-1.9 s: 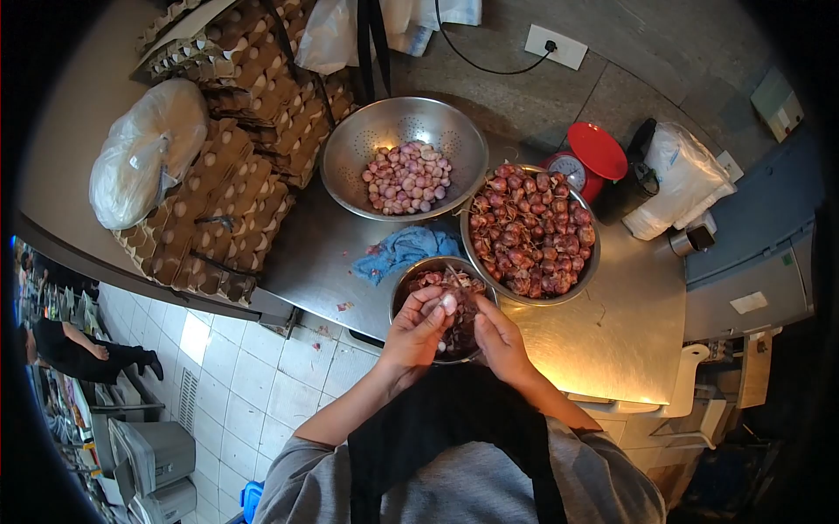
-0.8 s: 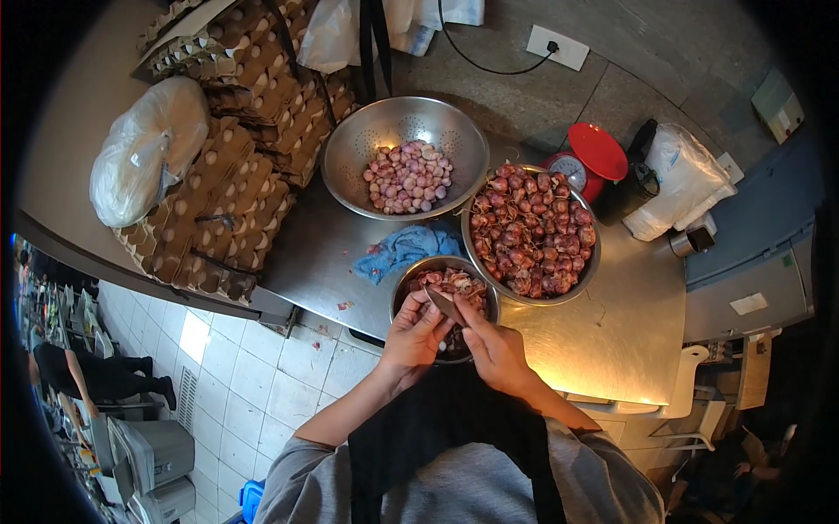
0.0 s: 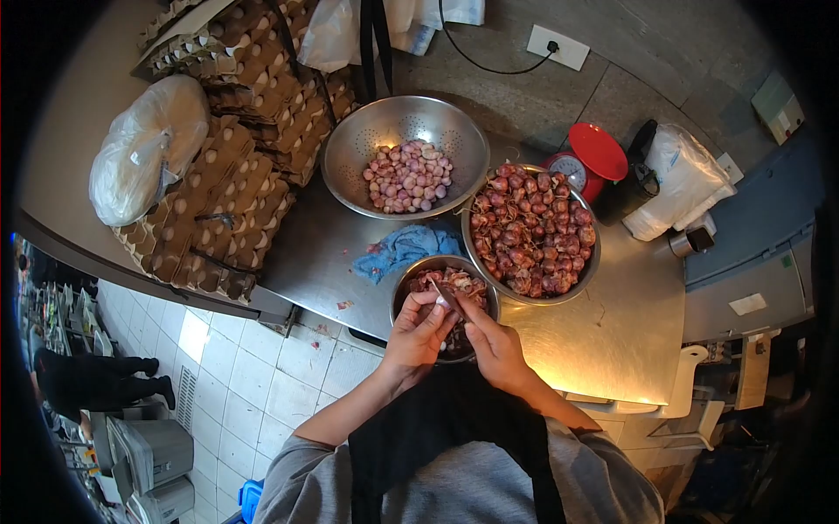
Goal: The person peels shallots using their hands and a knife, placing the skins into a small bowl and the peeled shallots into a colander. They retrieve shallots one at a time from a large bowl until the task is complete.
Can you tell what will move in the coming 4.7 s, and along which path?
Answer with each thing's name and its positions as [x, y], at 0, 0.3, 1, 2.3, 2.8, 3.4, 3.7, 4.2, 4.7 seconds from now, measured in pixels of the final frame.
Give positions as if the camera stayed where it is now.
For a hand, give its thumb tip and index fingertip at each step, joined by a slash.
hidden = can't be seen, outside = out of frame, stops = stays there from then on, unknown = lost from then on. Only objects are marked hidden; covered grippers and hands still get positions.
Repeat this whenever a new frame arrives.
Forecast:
small paring knife: [450, 299] [453, 296] [464, 292] [484, 287] [457, 291] [462, 294] [469, 289] [463, 305] [463, 317]
left hand: [437, 307]/[438, 297] [440, 307]/[441, 297] [445, 307]/[444, 298] [444, 310]/[454, 291] [444, 313]/[449, 293] [442, 308]/[443, 283] [442, 308]/[446, 285] [402, 197]/[400, 178] [521, 228]/[516, 219]
right hand: [471, 328]/[465, 297] [472, 327]/[465, 298] [478, 322]/[467, 298] [492, 313]/[486, 287] [475, 328]/[468, 300] [478, 330]/[469, 299] [481, 318]/[473, 292] [477, 330]/[471, 305] [482, 344]/[471, 321]

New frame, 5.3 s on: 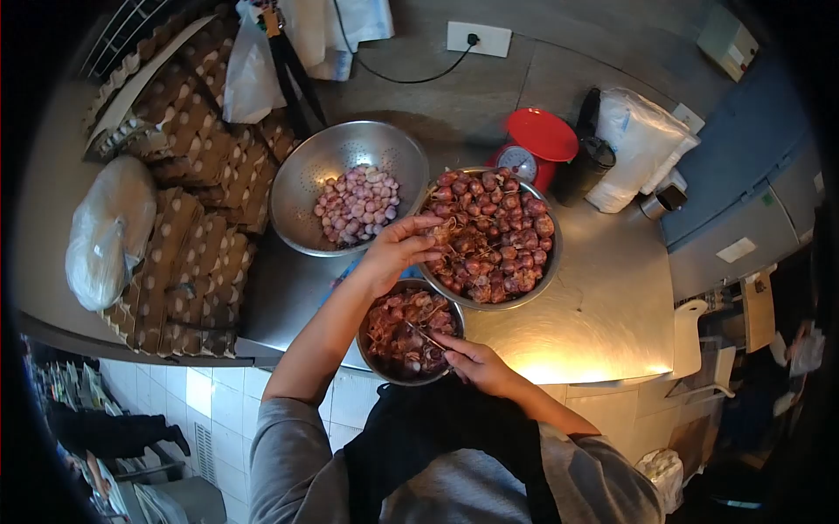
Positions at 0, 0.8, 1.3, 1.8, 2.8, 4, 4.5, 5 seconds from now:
small paring knife: [429, 338] [444, 341] [447, 346] [437, 345] [467, 342] [418, 348] [407, 331] [429, 308]
shallot: hidden hidden hidden hidden [466, 260] [406, 350] [419, 342] [428, 329]
papery shallot husk: hidden hidden [457, 239] [407, 286] hidden hidden hidden hidden
left hand: [432, 240]/[440, 222] [482, 229]/[489, 218] [462, 240]/[463, 229] [398, 276]/[406, 265] [471, 268]/[468, 250] [403, 346]/[404, 336] [413, 351]/[407, 337] [420, 356]/[403, 328]
right hand: [447, 357]/[433, 334] [466, 366]/[453, 345] [465, 365]/[452, 342] [459, 367]/[447, 345] [485, 369]/[476, 343] [443, 371]/[431, 342] [429, 357]/[424, 337] [443, 332]/[441, 324]

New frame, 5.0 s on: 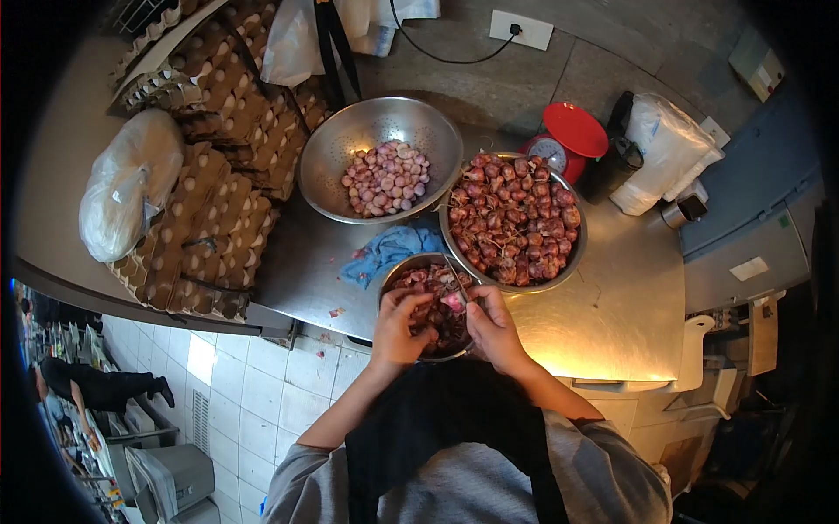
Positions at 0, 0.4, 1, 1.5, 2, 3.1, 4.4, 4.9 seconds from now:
small paring knife: [458, 282] [444, 287] [472, 271] [440, 303] [463, 280] [456, 292] [448, 302] [450, 288]
shallot: [455, 303] [439, 304] [431, 300] [429, 306] [431, 303] [443, 304] [433, 300] [436, 301]
left hand: [442, 331]/[428, 301] [442, 311]/[432, 288] [428, 307]/[433, 288] [431, 308]/[431, 291] [432, 308]/[430, 289] [440, 319]/[433, 284] [425, 306]/[427, 288] [426, 307]/[429, 285]
right hand: [469, 307]/[468, 299] [459, 315]/[454, 304] [480, 300]/[475, 273] [457, 332]/[453, 299] [469, 315]/[462, 285] [472, 310]/[460, 290] [459, 330]/[456, 293] [466, 320]/[456, 298]

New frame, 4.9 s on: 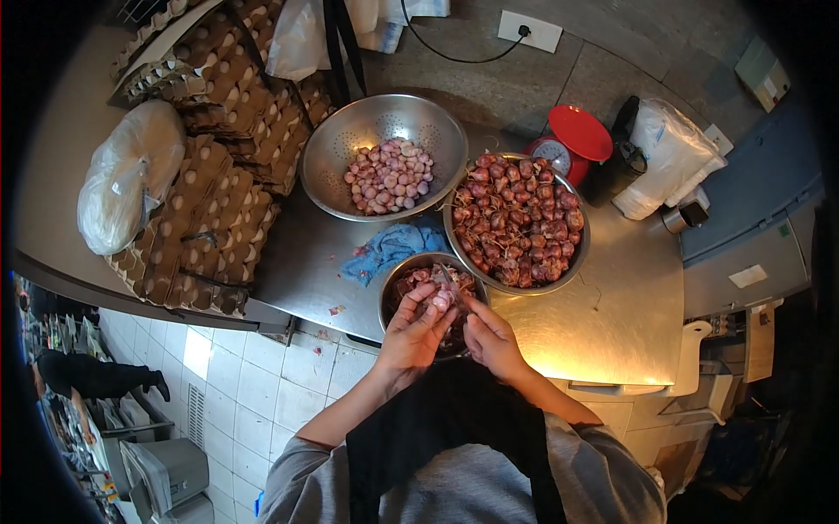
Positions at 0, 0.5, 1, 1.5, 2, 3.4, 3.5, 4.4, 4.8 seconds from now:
small paring knife: [454, 288] [476, 283] [453, 290] [453, 296] [437, 303] [462, 283] [455, 287] [470, 307] [485, 298]
shallot: [440, 301] [437, 300] [440, 303] [432, 296] [424, 307] [400, 269] [382, 232] hidden hidden
left hand: [430, 307]/[434, 285] [422, 301]/[431, 288] [442, 312]/[427, 289] [426, 303]/[429, 282] [431, 306]/[433, 291] [406, 268]/[402, 250] [393, 231]/[388, 219] [518, 221]/[524, 206] [519, 220]/[524, 200]
right hand: [470, 321]/[459, 298] [485, 309]/[478, 283] [470, 320]/[460, 294] [469, 328]/[460, 297] [459, 329]/[451, 297] [472, 315]/[463, 291] [470, 317]/[461, 293] [490, 331]/[474, 313] [500, 326]/[486, 303]

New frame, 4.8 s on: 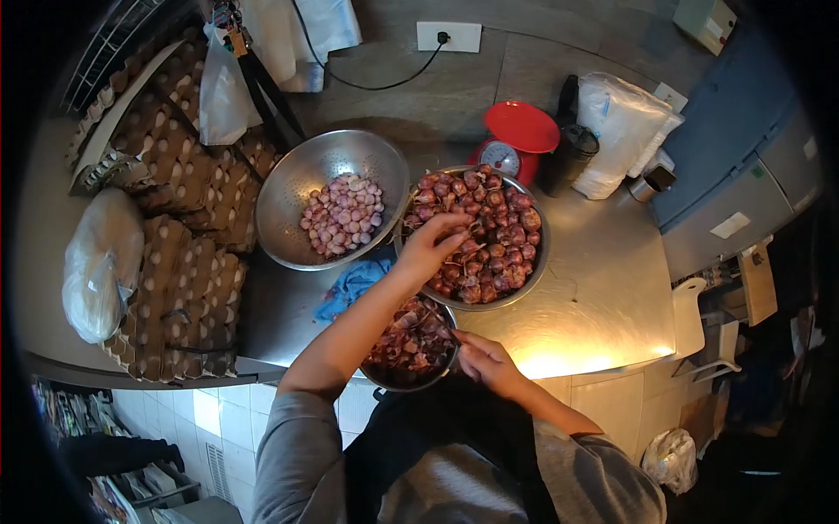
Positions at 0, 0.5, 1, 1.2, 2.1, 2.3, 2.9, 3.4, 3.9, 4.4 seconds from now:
small paring knife: [444, 325] [420, 310] [406, 342] [407, 346] [404, 320] [433, 310] [404, 333] [404, 318] [415, 318] [412, 332]
shallot: [464, 231] [408, 319] [389, 342] [389, 346] [404, 340] [395, 342] [397, 342] [405, 339] [405, 339] [396, 342]
left hand: [464, 240]/[466, 217] [397, 320]/[398, 308] [392, 344]/[390, 324] [393, 347]/[390, 332] [401, 342]/[400, 325] [398, 344]/[398, 324] [401, 344]/[394, 333] [411, 347]/[395, 322] [405, 345]/[385, 319] [393, 346]/[389, 334]
right hand: [464, 350]/[448, 329] [436, 339]/[425, 318] [428, 367]/[419, 333] [431, 371]/[420, 337] [428, 345]/[419, 334] [441, 327]/[434, 307] [427, 362]/[417, 330] [426, 343]/[421, 333] [433, 339]/[428, 335] [432, 356]/[416, 329]

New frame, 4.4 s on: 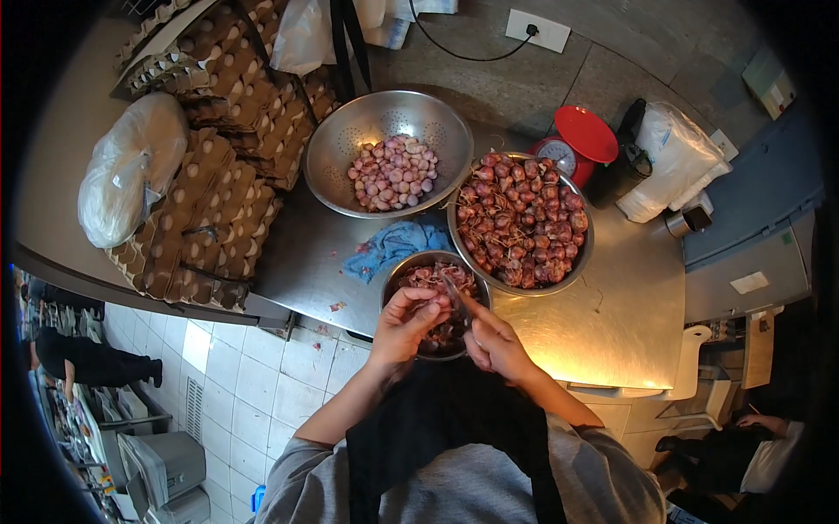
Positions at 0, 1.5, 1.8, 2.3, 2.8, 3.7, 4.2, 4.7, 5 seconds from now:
small paring knife: [456, 297] [447, 296] [456, 287] [453, 289] [454, 285] [451, 293] [465, 281] [438, 299] [451, 288]
left hand: [434, 308]/[434, 295] [442, 311]/[413, 285] [441, 310]/[418, 283] [439, 304]/[422, 279] [441, 305]/[438, 285] [438, 305]/[427, 286] [436, 302]/[436, 281] [434, 303]/[433, 290] [436, 303]/[437, 288]
right hand: [473, 326]/[459, 296] [468, 326]/[460, 297] [471, 312]/[463, 291] [471, 319]/[459, 294] [471, 315]/[461, 293] [469, 323]/[457, 294] [477, 307]/[470, 279] [462, 326]/[455, 291] [470, 317]/[463, 287]

